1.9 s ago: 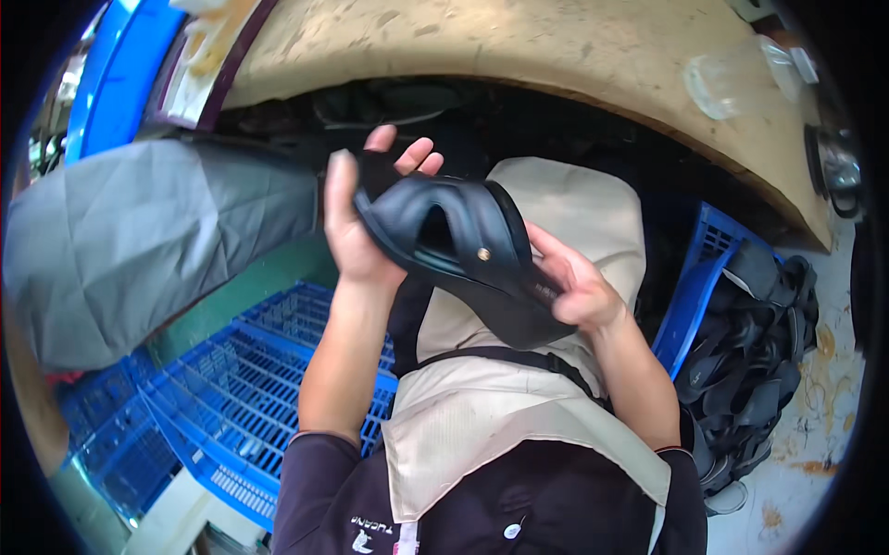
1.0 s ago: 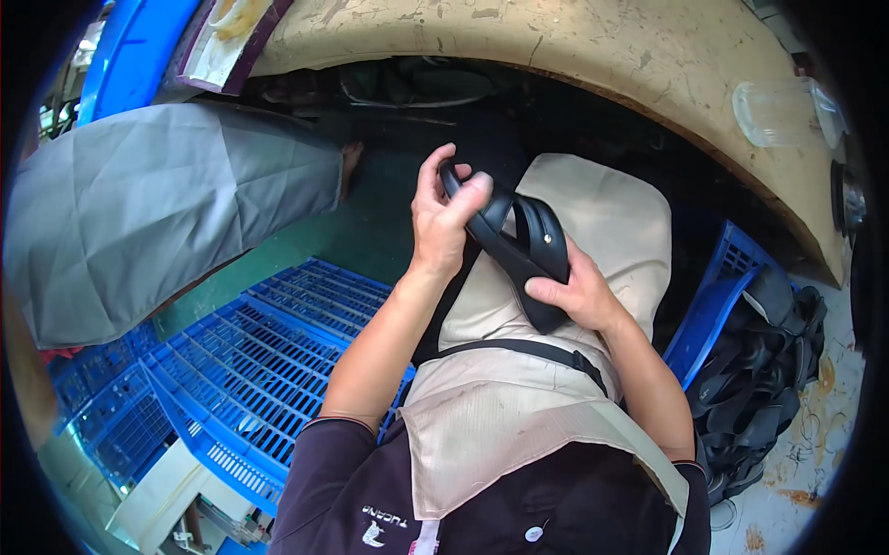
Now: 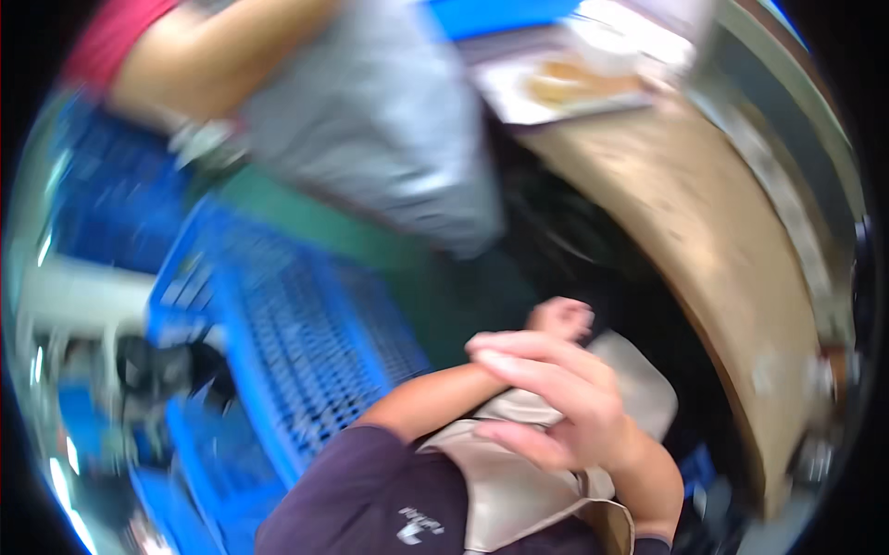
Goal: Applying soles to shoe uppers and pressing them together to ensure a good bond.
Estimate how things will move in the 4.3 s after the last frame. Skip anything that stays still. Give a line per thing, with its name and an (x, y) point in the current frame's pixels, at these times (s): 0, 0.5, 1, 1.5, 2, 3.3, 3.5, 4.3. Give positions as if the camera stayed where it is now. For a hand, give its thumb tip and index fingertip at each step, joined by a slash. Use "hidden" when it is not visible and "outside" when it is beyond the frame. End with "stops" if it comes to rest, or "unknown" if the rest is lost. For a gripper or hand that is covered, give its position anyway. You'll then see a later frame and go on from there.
dark grey shoe upper with white underside: hidden hidden hidden hidden hidden (656, 278) (640, 266) (731, 439)
dark strapped shoe upper: hidden hidden (731, 553) hidden outside (799, 426) stops
white wedge sole: hidden (728, 118) (728, 118) (728, 118) (728, 118) (728, 118) (731, 96) (704, 282)
left hand: (580, 318)/(580, 310) (711, 429)/(711, 427) (733, 551)/(746, 546) outside unknown

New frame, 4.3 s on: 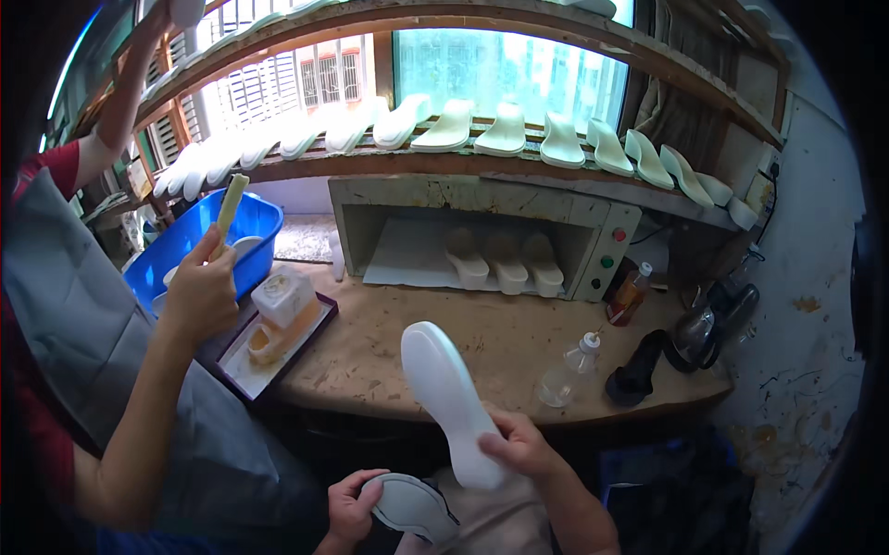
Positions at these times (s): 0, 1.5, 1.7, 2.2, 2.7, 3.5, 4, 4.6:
dark grey shoe upper with white underside: (410, 505) (422, 487) (421, 488) (452, 479) (453, 493) (437, 490) (444, 496) (441, 502)
white wedge sole: (451, 400) (485, 512) (484, 514) (457, 543) outside (497, 515) (481, 518) (473, 516)
left hand: (379, 486)/(388, 474) (412, 464)/(428, 466) (413, 465)/(430, 468) (414, 473)/(432, 471) (427, 507)/(441, 489) (417, 471)/(431, 465) (435, 471)/(446, 466) (434, 475)/(444, 470)
right hand: (480, 444)/(459, 414) (462, 493)/(463, 493) (460, 494)/(462, 491) (460, 506)/(470, 504) (455, 520)/(468, 516) (488, 487)/(464, 473) (469, 509)/(465, 492) (462, 507)/(458, 495)

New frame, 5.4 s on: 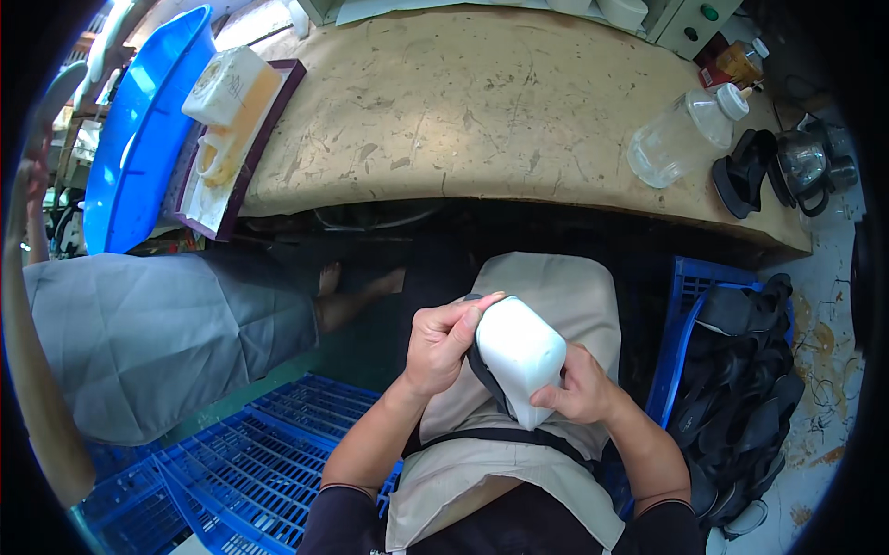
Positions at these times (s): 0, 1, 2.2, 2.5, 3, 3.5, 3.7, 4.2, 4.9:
dark grey shoe upper with white underside: (485, 372) (479, 366) (493, 330) (497, 319) (496, 353) (488, 355) (479, 355) (467, 340) (454, 343)
white wedge sole: (521, 354) (513, 346) (496, 288) (453, 298) (461, 342) (454, 339) (445, 338) (435, 327) (419, 330)
left hand: (477, 312)/(499, 296) (484, 341)/(494, 321) (498, 334)/(459, 274) (455, 307)/(446, 282) (465, 331)/(462, 321) (460, 336)/(455, 327) (451, 336)/(448, 328) (439, 328)/(435, 323) (427, 328)/(421, 315)
right hand: (527, 401)/(519, 328) (498, 387)/(506, 333) (523, 364)/(510, 272) (532, 362)/(532, 322) (499, 346)/(493, 335) (488, 348)/(481, 335) (473, 349)/(472, 335) (452, 399)/(465, 344) (446, 371)/(447, 356)

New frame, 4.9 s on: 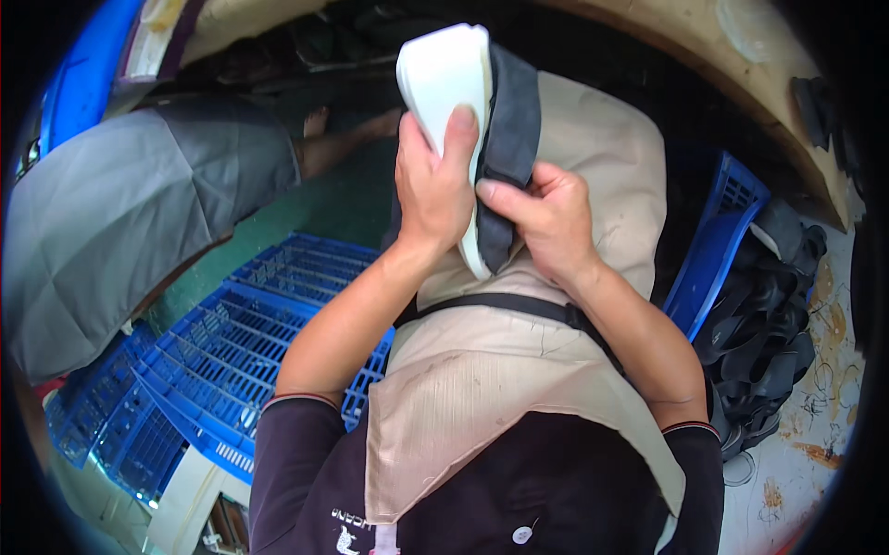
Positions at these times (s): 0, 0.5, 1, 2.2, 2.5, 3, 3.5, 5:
dark grey shoe upper with white underside: (508, 146) (518, 139) (660, 51) (464, 62) (472, 109) (485, 131) (476, 140) (595, 2)
white wedge sole: (449, 118) (445, 104) outside outside outside (512, 15) (490, 33) hidden
clear squeeze bottle with needle nozzle: (753, 28) (753, 28) (753, 28) (774, 48) (679, 127) (666, 147) (674, 150) (792, 73)
left hand: (469, 108)/(450, 102) (467, 101)/(452, 91) outside (457, 86)/outside (470, 128)/outside (467, 148)/(455, 9) (439, 140)/(451, 17) (603, 41)/outside
right hand: (490, 193)/(492, 170) (486, 217)/(484, 183) unknown

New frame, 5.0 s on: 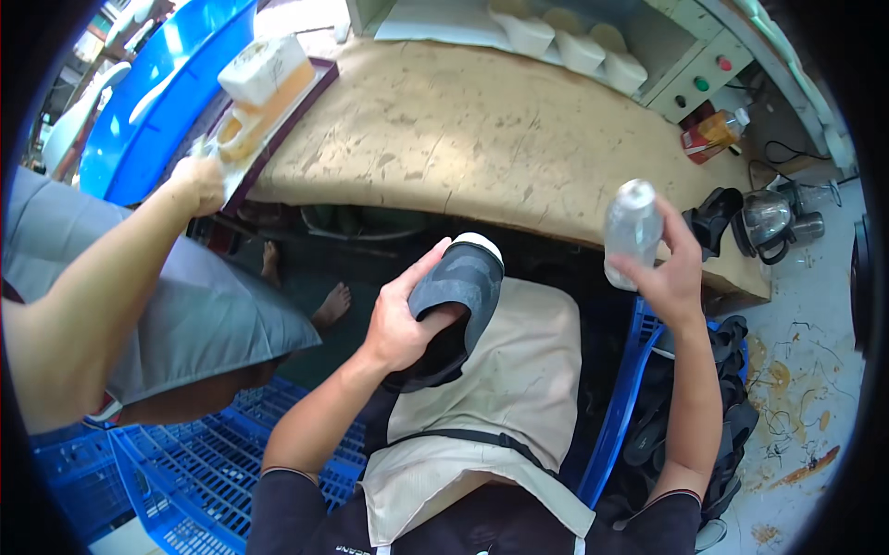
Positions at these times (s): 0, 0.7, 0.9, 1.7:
dark grey shoe upper with white underside: (451, 305) (462, 290) (442, 297) (442, 303)
white wedge sole: (478, 244) (465, 240) (442, 248) (450, 257)
clear squeeze bottle with needle nozzle: (632, 239) (615, 169) (615, 169) hidden
left hand: (454, 318)/(450, 251) (457, 307)/(444, 248) (430, 299)/(428, 248) (435, 289)/(441, 262)
right hand: (617, 261)/(641, 201) (484, 290)/(487, 235) (470, 294)/(458, 249) (461, 291)/(461, 268)

